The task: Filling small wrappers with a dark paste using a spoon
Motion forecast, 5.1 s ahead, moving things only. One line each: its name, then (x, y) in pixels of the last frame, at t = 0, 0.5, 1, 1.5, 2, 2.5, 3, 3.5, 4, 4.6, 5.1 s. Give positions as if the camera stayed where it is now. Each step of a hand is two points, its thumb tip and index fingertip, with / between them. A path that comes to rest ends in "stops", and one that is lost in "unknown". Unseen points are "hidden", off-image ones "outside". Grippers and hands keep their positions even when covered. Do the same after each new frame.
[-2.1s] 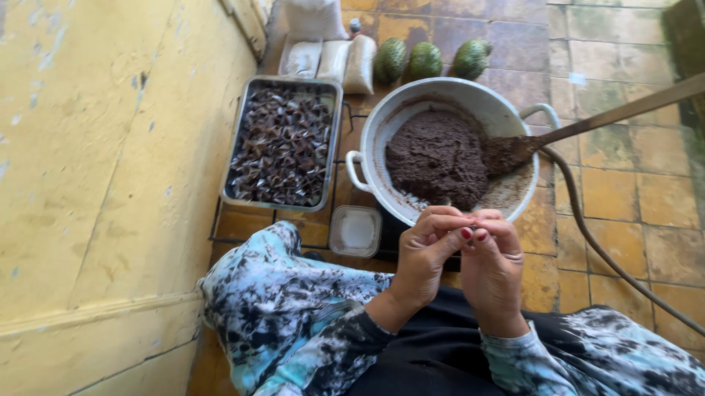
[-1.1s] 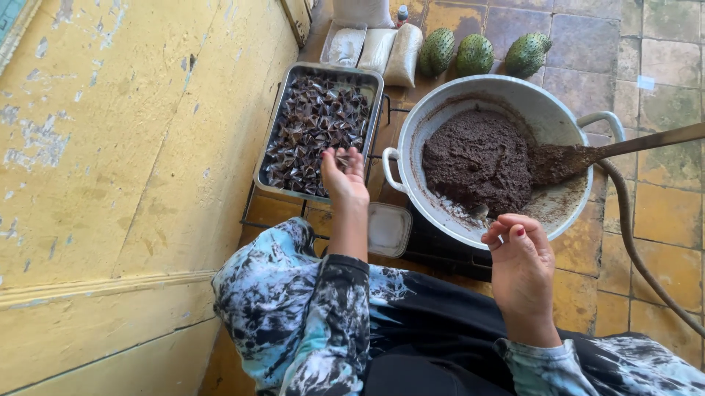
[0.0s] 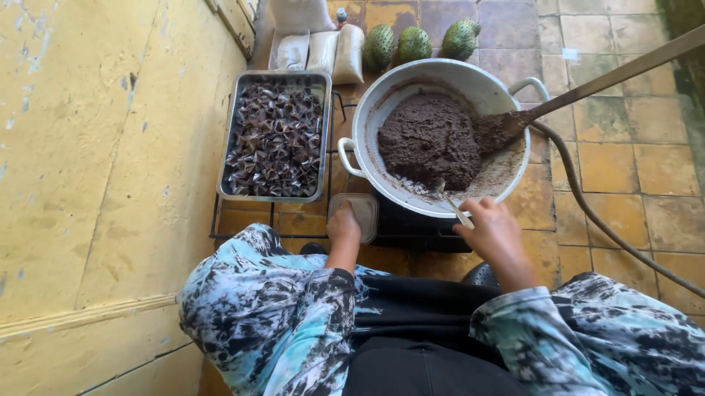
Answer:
small metal spoon: (452, 204) (442, 198) (454, 188) (447, 190) (451, 188) (447, 190) (442, 189) (444, 190) (457, 168) (433, 176) (439, 182)
clear wrapper with dark paste: hidden hidden (377, 204) (379, 191) (390, 189) (397, 179) (390, 167) (384, 167) (383, 168) (390, 173) (386, 167)
left hand: (346, 216)/(348, 208) (359, 217)/(361, 218) (377, 206)/(380, 199) (382, 198)/(377, 175) (390, 193)/(395, 186) (395, 186)/(401, 178) (380, 181)/(391, 168) (377, 180)/(384, 165) (384, 185)/(379, 163) (393, 185)/(380, 161) (385, 181)/(374, 162)
right hand: (457, 231)/(462, 211) (446, 208)/(445, 200) (454, 199)/(455, 192) (448, 199)/(450, 195) (455, 194)/(456, 191) (459, 192)/(459, 193) (447, 198)/(448, 193) (462, 195)/(458, 194) (488, 188)/(483, 178) (466, 209)/(465, 195) (459, 210)/(463, 194)

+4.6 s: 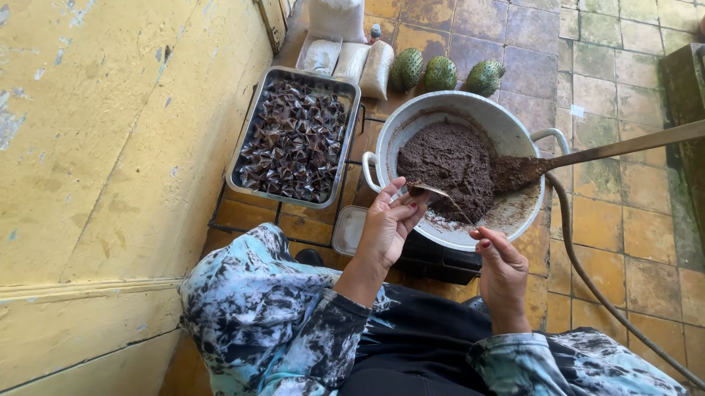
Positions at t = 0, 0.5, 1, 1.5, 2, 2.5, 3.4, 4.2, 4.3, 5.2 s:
small metal spoon: (454, 205) (458, 211) (467, 208) (465, 209) (482, 204) (462, 215) (492, 207) (471, 222) stops
clear wrapper with dark paste: (413, 194) (410, 188) (412, 188) (411, 188) (410, 190) (414, 196) (409, 192) (450, 244) (448, 243) (453, 237)
left hand: (415, 206)/(404, 180) (408, 201)/(398, 180) (409, 202)/(394, 173) (409, 202)/(398, 176) (407, 204)/(393, 173) (413, 209)/(400, 175) (406, 205)/(391, 171) (440, 231)/(442, 204) (441, 231)/(443, 204) (436, 227)/(445, 198)
right hand: (483, 242)/(484, 229) (474, 242)/(481, 227) (488, 237)/(495, 222) (483, 238)/(492, 223) (501, 235)/(507, 220) (480, 238)/(485, 225) (510, 232)/(511, 220) (471, 238)/(469, 222) (468, 242)/(469, 225) (467, 246)/(459, 226)

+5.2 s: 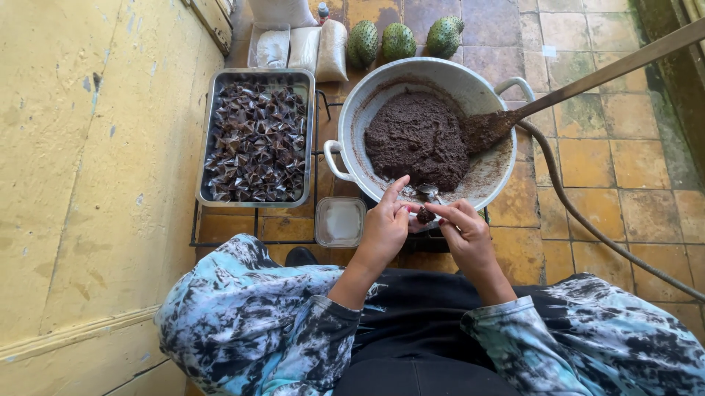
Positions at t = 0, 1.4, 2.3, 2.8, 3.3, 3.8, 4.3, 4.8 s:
clear wrapper with dark paste: (424, 215) (427, 211) (460, 245) (452, 230) (449, 227) (455, 233) (453, 223) (441, 225)
left hand: (406, 208)/(409, 177) (430, 214)/(430, 200) (452, 244)/(453, 233) (447, 232)/(450, 214) (443, 227)/(447, 213) (447, 233)/(450, 218) (449, 224)/(448, 211) (435, 212)/(441, 202)
right hand: (441, 221)/(428, 202) (444, 220)/(447, 217) (468, 226)/(463, 221) (460, 224)/(455, 207) (464, 228)/(439, 199) (472, 228)/(433, 199) (475, 219)/(457, 194) (453, 220)/(449, 214)

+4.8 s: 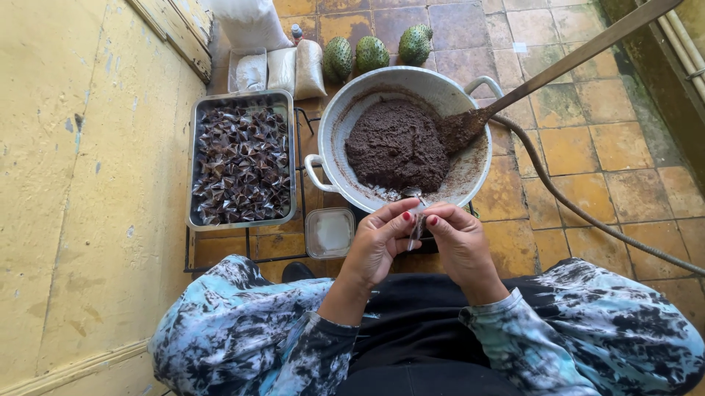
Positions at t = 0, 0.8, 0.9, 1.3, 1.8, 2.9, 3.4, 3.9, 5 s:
left hand: (410, 212)/(417, 202) (414, 213)/(417, 213) (415, 215)/(418, 213) (403, 207)/(404, 205) (405, 209)/(407, 202) (412, 216)/(415, 210) (418, 217)/(420, 208) (409, 211)/(406, 197) (422, 221)/(421, 211)
right hand: (429, 219)/(426, 213) (433, 213)/(429, 214) (435, 212)/(430, 215) (422, 220)/(420, 199) (419, 222)/(419, 203) (430, 221)/(429, 211) stops

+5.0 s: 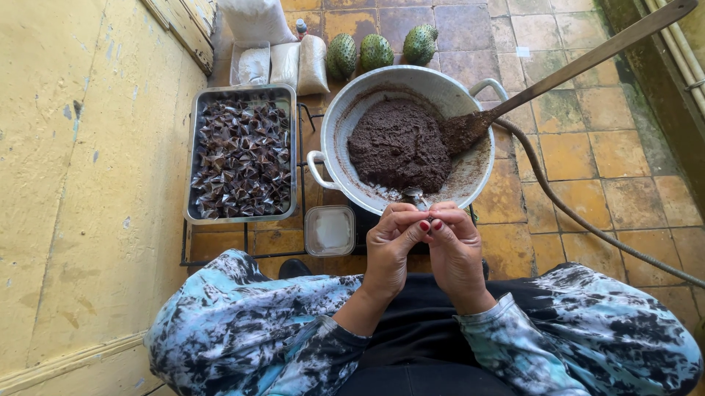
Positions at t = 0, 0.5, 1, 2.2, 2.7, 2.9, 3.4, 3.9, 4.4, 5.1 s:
small metal spoon: (420, 200) (420, 200) (420, 200) (420, 200) (420, 200) (420, 200) (420, 200) (420, 200) (420, 200) (428, 213)
clear wrapper with dark paste: (430, 221) (420, 207) (415, 207) (430, 218) (392, 197) (313, 177) hidden hidden hidden hidden
left hand: (426, 221)/(425, 211) (407, 211)/(411, 202) (405, 213)/(401, 198) (425, 221)/(426, 213) (382, 196)/(387, 190) (301, 182)/(308, 172) (256, 182)/(242, 182) (337, 238)/(327, 225) (334, 229)/(331, 229) (327, 212)/(323, 219)
right hand: (438, 219)/(434, 213) (424, 214)/(426, 200) (425, 216)/(424, 206) (436, 220)/(433, 214) (450, 216)/(442, 197) (454, 213)/(442, 195) (454, 213)/(442, 197) (448, 203)/(442, 192) (444, 203)/(445, 193) (424, 216)/(426, 206)

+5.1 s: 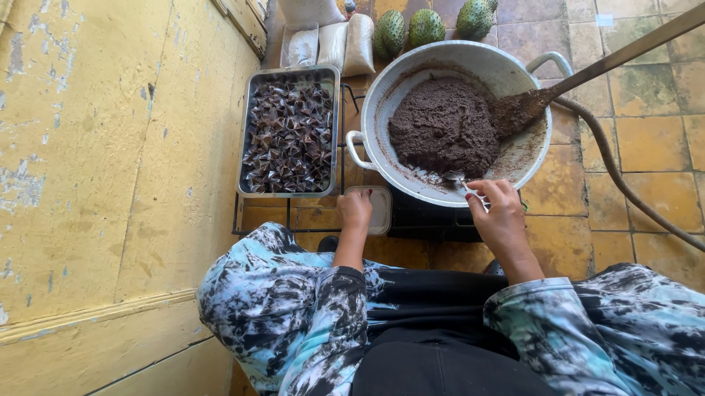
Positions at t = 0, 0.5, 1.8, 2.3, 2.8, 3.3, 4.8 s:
empty clear plastic wrapper: hidden hidden (399, 224) (413, 214) stops
left hand: (368, 190)/(364, 197) (352, 188)/(354, 188) (378, 200)/(385, 203) (364, 207)/(368, 196) (351, 208)/(343, 199) (352, 204)/(338, 195) (336, 195)/(345, 203)
right hand: (467, 197)/(469, 185) (471, 197)/(472, 187) (409, 227)/(412, 214) (425, 218)/(428, 204) stops

